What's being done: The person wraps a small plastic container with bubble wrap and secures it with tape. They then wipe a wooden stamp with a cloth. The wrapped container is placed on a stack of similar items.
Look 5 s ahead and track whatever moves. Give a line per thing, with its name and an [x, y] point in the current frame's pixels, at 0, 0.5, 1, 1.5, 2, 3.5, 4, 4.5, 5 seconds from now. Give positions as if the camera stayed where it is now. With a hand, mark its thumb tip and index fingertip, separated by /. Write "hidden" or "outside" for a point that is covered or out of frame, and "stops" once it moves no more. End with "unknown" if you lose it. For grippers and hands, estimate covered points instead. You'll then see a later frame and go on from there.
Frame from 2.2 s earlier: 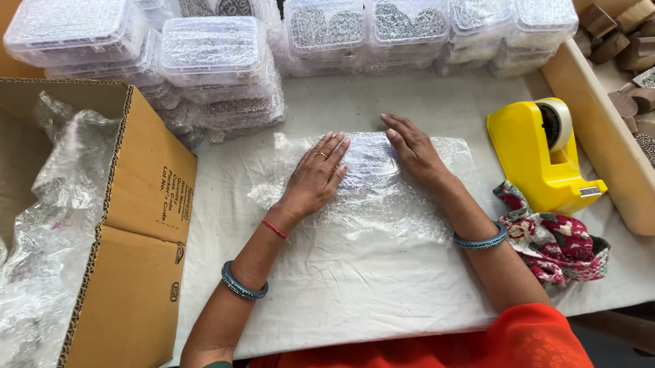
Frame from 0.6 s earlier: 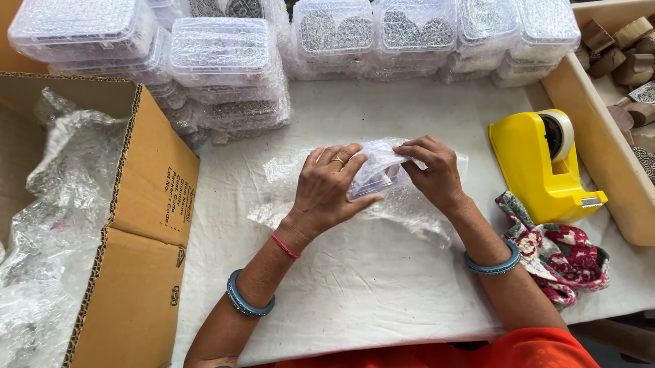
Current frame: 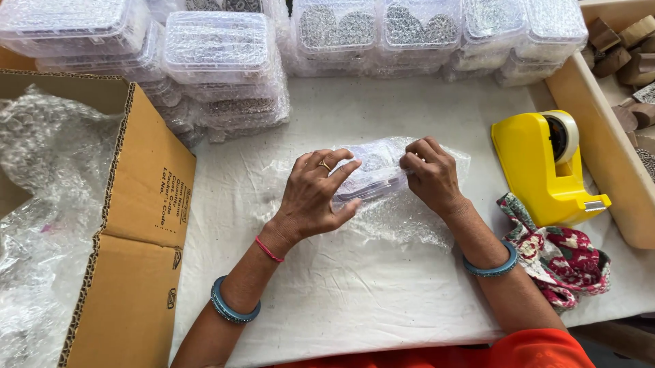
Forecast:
small clear plastic container: [366, 172] [365, 172] [366, 172] [362, 168] [362, 174] [356, 180] [357, 179] [360, 176] [363, 176]
bubble wrap sheet: [366, 188] [363, 190] [363, 191] [362, 193] [362, 193] [363, 180] [364, 179] [358, 176] [359, 176]
left hand: [355, 198]/[357, 164] [342, 178]/[342, 167] [334, 193]/[340, 192] [348, 203]/[346, 196] [353, 203]/[357, 180] [322, 159]/[320, 161] [324, 174]/[311, 154] [330, 187]/[332, 174] [370, 212]/[366, 175]
right hand: [410, 157]/[408, 165] [410, 161]/[408, 164] [421, 161]/[412, 160] [419, 181]/[410, 165] [390, 184]/[384, 173] [385, 150]/[390, 157] [384, 151]/[390, 156] [384, 151]/[390, 155] [393, 149]/[394, 142]

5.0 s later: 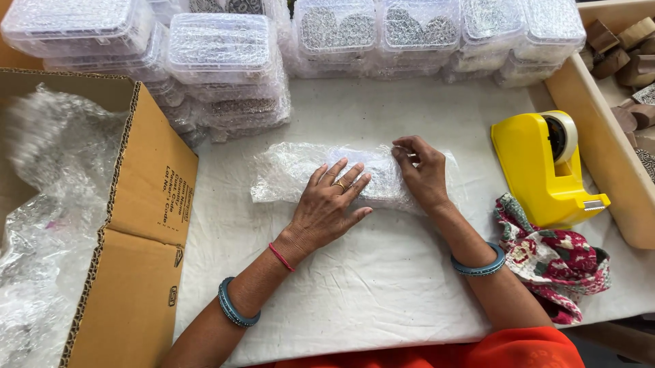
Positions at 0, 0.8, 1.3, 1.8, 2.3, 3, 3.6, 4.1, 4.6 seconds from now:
right hand: [395, 150]/[396, 144] [423, 130]/[425, 127] [392, 152]/[388, 150] [457, 141]/[447, 150] [345, 149]/[342, 137] [357, 150]/[351, 144] [402, 138]/[399, 135] [491, 208]/[491, 191] [425, 175]/[424, 167]

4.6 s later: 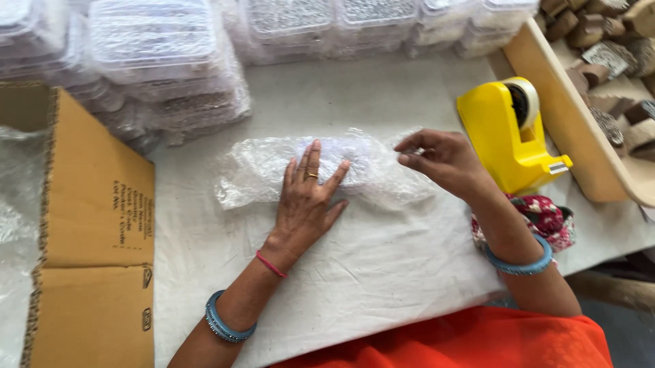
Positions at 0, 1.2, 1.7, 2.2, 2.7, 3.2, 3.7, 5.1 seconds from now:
right hand: [401, 158]/[398, 149] [336, 131]/[338, 128] [337, 135]/[334, 133] [452, 142]/[445, 138] [649, 330]/[645, 333] [611, 293]/[603, 299] [565, 266]/[577, 263] [618, 266]/[618, 264]

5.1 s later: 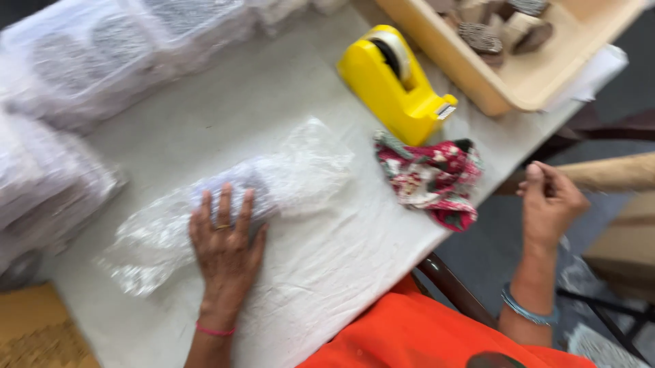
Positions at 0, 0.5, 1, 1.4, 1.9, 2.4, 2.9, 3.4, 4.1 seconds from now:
small clear plastic container: [233, 199] [234, 204] [236, 200] [239, 200] [243, 200] [244, 198] [241, 183] [241, 180] [244, 177]
bubble wrap sheet: [230, 204] [232, 210] [230, 207] [234, 206] [232, 209] [236, 209] [237, 194] [236, 191] [240, 188]
left hand: [264, 228]/[249, 191] [267, 232]/[251, 197] [267, 230]/[251, 195] [268, 232]/[252, 196] [258, 210]/[237, 189] [287, 200]/[269, 167] [282, 171]/[261, 143] [286, 170]/[262, 140] [288, 169]/[264, 139]
right hand: [529, 171]/[530, 168] [536, 168]/[541, 163] [319, 163]/[316, 163] [282, 196]/[258, 176] [298, 186]/[294, 178] [292, 170]/[287, 159] [299, 125]/[281, 106] [303, 167]/[296, 160] [300, 171]/[301, 163]

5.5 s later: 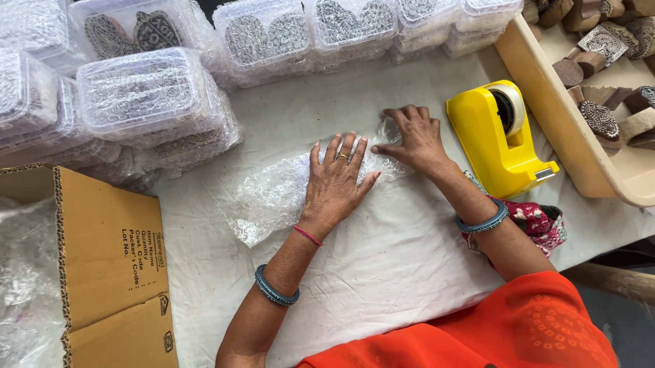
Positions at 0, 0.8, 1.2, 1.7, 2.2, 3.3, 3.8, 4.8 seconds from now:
small clear plastic container: [336, 170] [336, 170] [336, 170] [338, 170] [330, 171] [321, 179] [324, 178] [328, 176]
bubble wrap sheet: [325, 179] [326, 181] [326, 181] [329, 179] [303, 189] [294, 198] stops
left hand: [377, 173]/[363, 139] [377, 174]/[363, 140] [378, 173]/[364, 140] [376, 173]/[364, 139] [368, 175]/[338, 121] [311, 190]/[307, 183] [319, 187]/[305, 183] [325, 191]/[316, 181]
right hand: [373, 153]/[387, 114] [408, 176]/[388, 158] [415, 171]/[399, 156] [411, 157]/[403, 139] [373, 157]/[352, 148] [332, 193]/[321, 179] [343, 215]/[334, 210] [380, 176]/[376, 159]

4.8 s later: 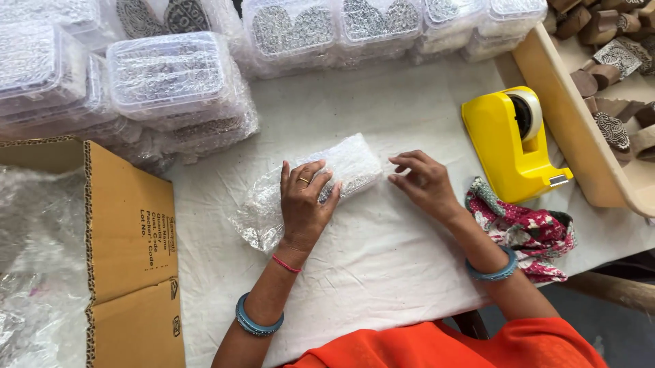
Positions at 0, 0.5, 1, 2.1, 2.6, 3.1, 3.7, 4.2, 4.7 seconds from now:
small clear plastic container: [344, 170] [337, 167] [332, 173] stops
left hand: [339, 184]/[331, 174] [337, 186]/[327, 175] [323, 240]/[316, 222] [300, 202]/[296, 204] [295, 198]/[290, 190] [286, 184]/[286, 184] [284, 198]/[283, 187] [295, 218]/[284, 201] [286, 204]/[278, 204]
right hand: [393, 174]/[391, 157] [344, 169]/[331, 151] [337, 178]/[317, 159] [335, 180]/[311, 171] stops

